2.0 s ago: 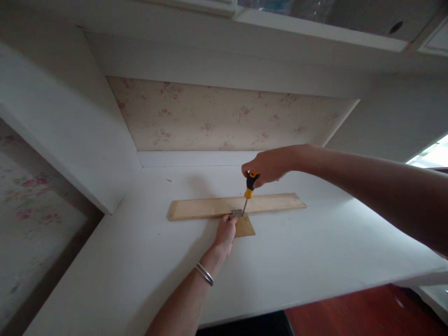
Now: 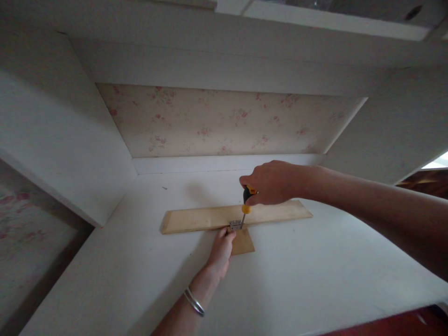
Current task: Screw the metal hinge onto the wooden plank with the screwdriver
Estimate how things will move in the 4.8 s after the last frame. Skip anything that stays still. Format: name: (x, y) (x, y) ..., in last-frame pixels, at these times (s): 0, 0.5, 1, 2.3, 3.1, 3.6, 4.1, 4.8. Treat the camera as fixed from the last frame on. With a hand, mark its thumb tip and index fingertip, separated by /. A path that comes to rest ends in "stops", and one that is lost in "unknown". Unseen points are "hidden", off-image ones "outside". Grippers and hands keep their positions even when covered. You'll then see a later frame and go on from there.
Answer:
yellow and black screwdriver: (246, 206) (247, 204) (248, 187) (310, 257) (308, 275) (303, 269) (289, 274) (297, 293)
small metal screw: (165, 188) (165, 188) (165, 188) (165, 188) (165, 188) (164, 192) (212, 244) (231, 280)
left hand: (237, 232)/(238, 227) (235, 229)/(237, 228) (235, 230)/(237, 229) (200, 235)/(200, 234) (163, 191)/(169, 187) (164, 193)/(166, 194) (214, 249)/(215, 247) (238, 290)/(237, 292)
right hand: (244, 205)/(248, 190) (241, 204)/(253, 193) (252, 171)/(273, 184) (327, 273)/(333, 254) (332, 268)/(328, 265) (335, 261)/(332, 281) (329, 273)/(310, 274) (346, 294)/(324, 288)

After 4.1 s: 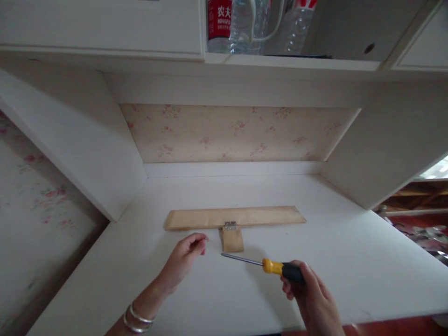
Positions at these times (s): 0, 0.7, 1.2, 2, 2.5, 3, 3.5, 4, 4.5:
yellow and black screwdriver: (269, 266) (274, 282) (277, 296) (277, 255) (259, 241) (237, 224) (223, 207) (221, 202) (221, 202)
small metal screw: (206, 239) (217, 277) (219, 282) (224, 229) (220, 229) stops
left hand: (205, 240)/(207, 240) (221, 271)/(221, 275) (221, 274)/(222, 280) (223, 232)/(225, 235) stops
right hand: (301, 264)/(287, 267) (313, 282)/(299, 280) (307, 313)/(297, 294) (296, 262)/(298, 257) (268, 242)/(274, 240) (237, 226)/(244, 209) (216, 197)/(229, 187) (215, 196)/(228, 189) (218, 195)/(230, 189)

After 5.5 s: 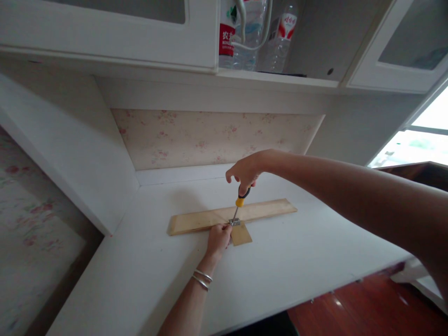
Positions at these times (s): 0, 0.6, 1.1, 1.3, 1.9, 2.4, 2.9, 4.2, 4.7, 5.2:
yellow and black screwdriver: (240, 201) (232, 198) (232, 198) (231, 197) (231, 198) (230, 198) (230, 198) (230, 199) (230, 198) (233, 200)
right hand: (240, 199)/(228, 183) (226, 190)/(233, 185) (228, 191)/(234, 184) (235, 194)/(229, 186) (224, 194)/(233, 186) (231, 197)/(228, 187) (224, 194)/(235, 186) (229, 197)/(230, 187) stops

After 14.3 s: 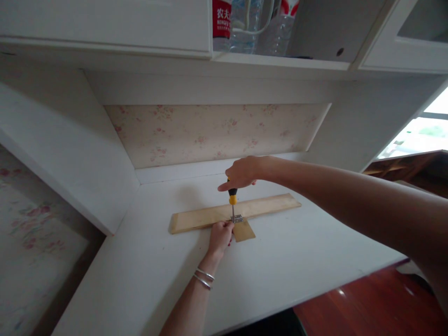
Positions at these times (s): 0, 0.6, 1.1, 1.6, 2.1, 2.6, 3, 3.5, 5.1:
yellow and black screwdriver: (233, 198) (233, 200) (233, 201) (233, 198) (285, 159) (323, 182) (320, 193) (321, 197) (329, 197)
right hand: (224, 193)/(236, 183) (223, 193)/(240, 189) (224, 194)/(235, 186) (223, 183)/(236, 178) (293, 156)/(297, 164) (327, 189)/(328, 195) (327, 203)/(329, 204) (324, 208)/(331, 206) unknown

